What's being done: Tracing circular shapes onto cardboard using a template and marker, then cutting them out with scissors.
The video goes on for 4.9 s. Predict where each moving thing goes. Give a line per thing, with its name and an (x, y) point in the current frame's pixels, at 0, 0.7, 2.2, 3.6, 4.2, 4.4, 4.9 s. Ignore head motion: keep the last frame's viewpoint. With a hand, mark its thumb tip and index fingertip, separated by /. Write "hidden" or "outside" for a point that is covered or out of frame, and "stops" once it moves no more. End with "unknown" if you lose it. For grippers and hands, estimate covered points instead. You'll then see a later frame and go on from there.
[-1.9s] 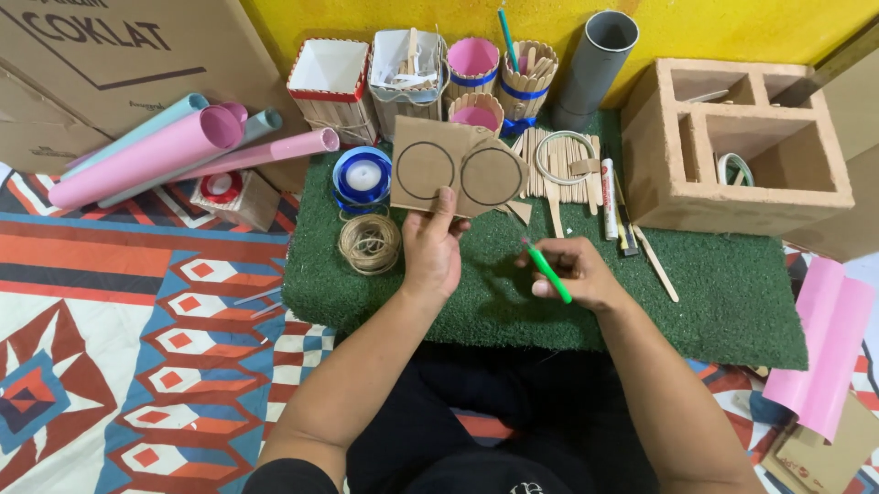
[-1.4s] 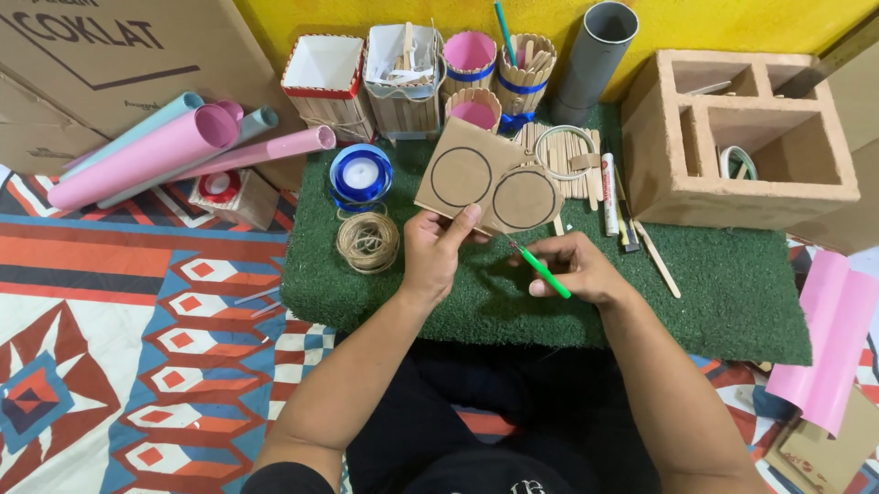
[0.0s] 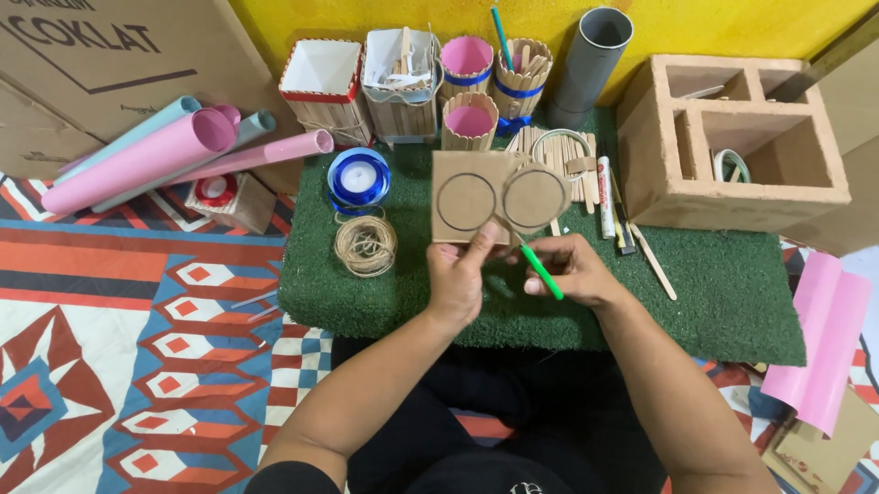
green-handled scissors: (534, 263) (532, 261) (549, 268) (537, 268) (569, 231) (555, 235) (534, 258)
cardboard with traced black circle: (489, 200) (481, 205) (487, 223) (473, 223) (457, 214) (469, 219) (484, 226)
rounded cardboard piece: hidden hidden (540, 203) hidden (545, 216) (557, 218) (557, 218)
left hand: (494, 227)/(489, 216) (464, 217)/(455, 211) (491, 233)/(481, 238) (475, 229)/(469, 228) (454, 225)/(438, 209) (474, 228)/(455, 204) (489, 235)/(474, 204)
right hand: (527, 293)/(516, 260) (527, 288)/(518, 258) (540, 288)/(533, 262) (522, 287)/(515, 255) (544, 251)/(548, 218) (529, 253)/(536, 222) (528, 286)/(521, 254)

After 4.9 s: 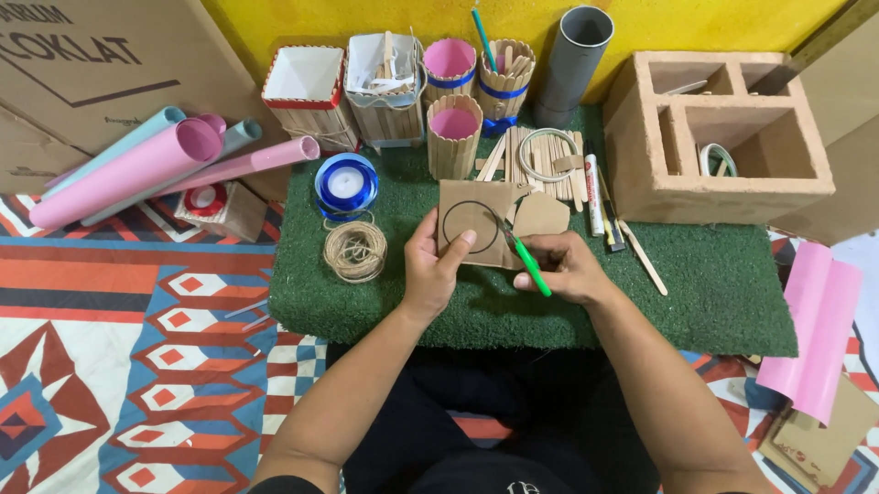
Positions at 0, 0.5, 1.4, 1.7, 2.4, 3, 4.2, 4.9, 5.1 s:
green-handled scissors: (525, 255) (527, 257) (531, 262) (526, 260) (523, 263) (520, 260) (519, 257) (531, 241) (533, 238)
cardboard with traced black circle: (472, 225) (478, 228) (484, 238) (481, 238) (480, 245) (481, 248) (481, 254) (457, 238) (466, 233)
left hand: (478, 234)/(462, 203) (492, 244)/(472, 204) (494, 258)/(483, 214) (493, 255)/(483, 219) (486, 243)/(474, 252) (490, 243)/(479, 253) (492, 247)/(475, 256) (463, 244)/(458, 218) (466, 237)/(445, 200)
right hand: (519, 283)/(512, 252) (521, 289)/(509, 253) (528, 292)/(512, 260) (520, 291)/(511, 260) (516, 294)/(509, 266) (514, 291)/(507, 260) (505, 285)/(521, 274) (521, 261)/(509, 242) (525, 259)/(511, 238)

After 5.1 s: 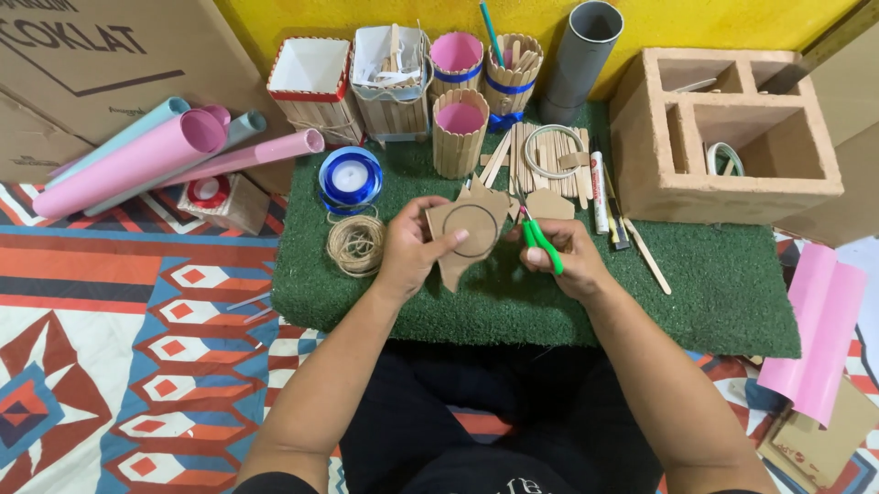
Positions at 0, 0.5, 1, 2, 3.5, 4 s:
green-handled scissors: (536, 236) (516, 253) (517, 255) (519, 260) stops
cardboard with traced black circle: (468, 231) (447, 209) (459, 215) (470, 229) (471, 246) (468, 243)
left hand: (468, 234)/(447, 197) (429, 198)/(428, 192) (458, 212)/(448, 210) (472, 229)/(459, 228) (475, 249)/(463, 241) (473, 250)/(463, 233)
right hand: (527, 257)/(513, 236) (504, 277)/(498, 248) (505, 279)/(497, 248) (511, 290)/(501, 259) (513, 298)/(506, 272) (508, 295)/(504, 270)

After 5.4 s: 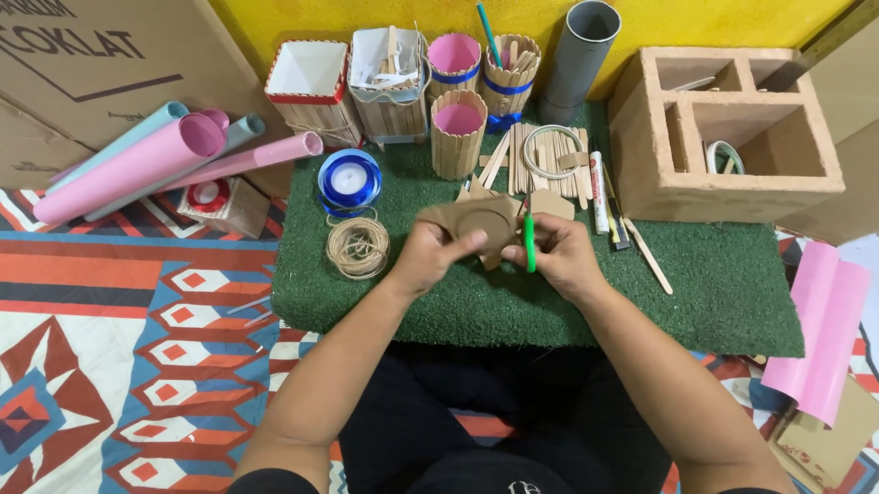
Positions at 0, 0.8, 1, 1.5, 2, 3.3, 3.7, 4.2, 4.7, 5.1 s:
green-handled scissors: (529, 236) (521, 252) (521, 252) (523, 256) (522, 258) (516, 267) (515, 262) (517, 264) (515, 259) (518, 254)
cardboard with traced black circle: (479, 226) (463, 212) (464, 213) (469, 222) (470, 230) (469, 249) (469, 243) (472, 248) (464, 240) (464, 231)
left hand: (494, 236)/(493, 209) (477, 223)/(473, 222) (472, 227)/(472, 223) (478, 233)/(480, 225) (477, 244)/(479, 233) (482, 250)/(475, 258) (481, 241)/(468, 243) (489, 249)/(478, 248) (481, 240)/(466, 227) (477, 229)/(466, 219)
right hand: (497, 253)/(507, 223) (506, 278)/(502, 244) (509, 280)/(503, 248) (511, 287)/(505, 257) (511, 290)/(504, 259) (509, 302)/(501, 270) (502, 295)/(499, 266) (505, 296)/(506, 272) (503, 289)/(503, 266) (505, 283)/(504, 259)

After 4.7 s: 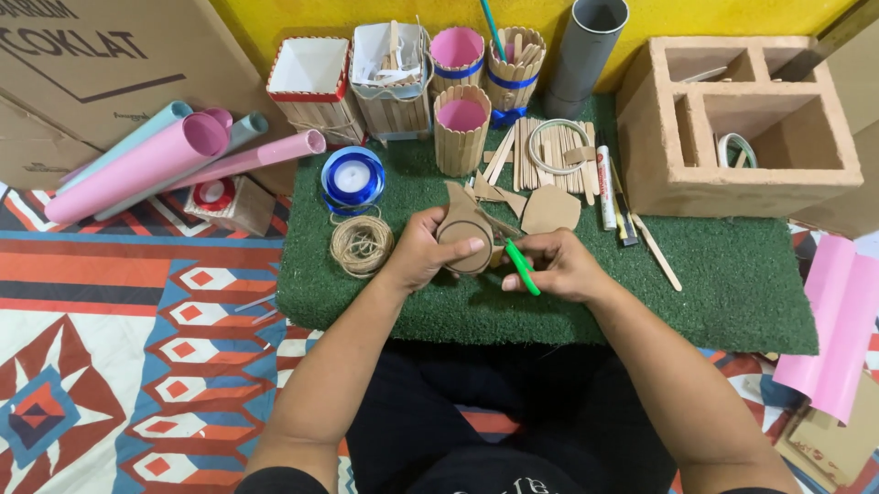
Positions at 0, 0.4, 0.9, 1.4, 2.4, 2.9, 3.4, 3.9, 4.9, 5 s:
cardboard with traced black circle: (464, 240) (464, 231) (468, 227) (462, 216) (467, 227) (467, 232) stops
left hand: (481, 239)/(467, 227) (477, 229)/(466, 219) (485, 235)/(472, 214) (474, 221)/(467, 215) (484, 234)/(477, 231) (483, 241)/(476, 235) (482, 244)/(476, 229) (479, 235)/(481, 233) (474, 222)/(474, 228) (482, 231)/(480, 233)

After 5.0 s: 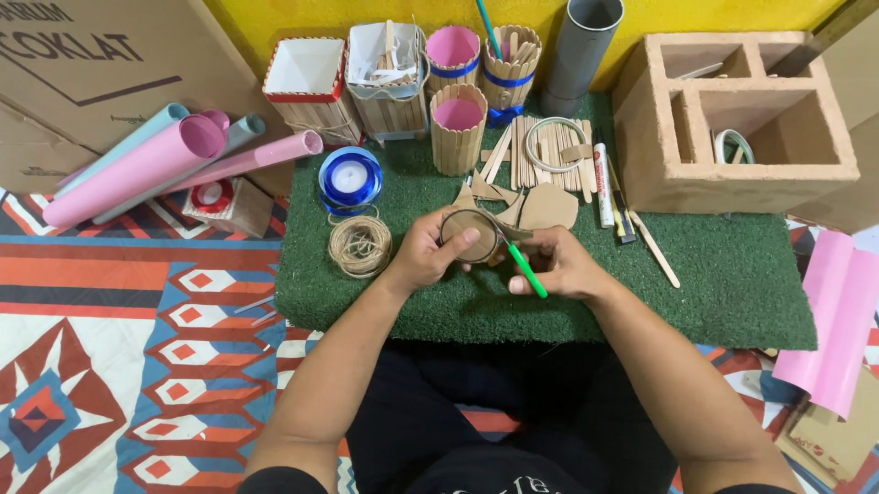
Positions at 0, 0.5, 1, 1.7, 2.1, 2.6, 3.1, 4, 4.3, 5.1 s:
right hand: (508, 291)/(505, 262) (505, 297)/(514, 278) (507, 295)/(517, 279) (513, 295)/(522, 277) (510, 296)/(518, 273) (510, 295)/(521, 277) (505, 296)/(517, 280) (503, 286)/(500, 262) (505, 286)/(498, 259) (510, 290)/(504, 266)

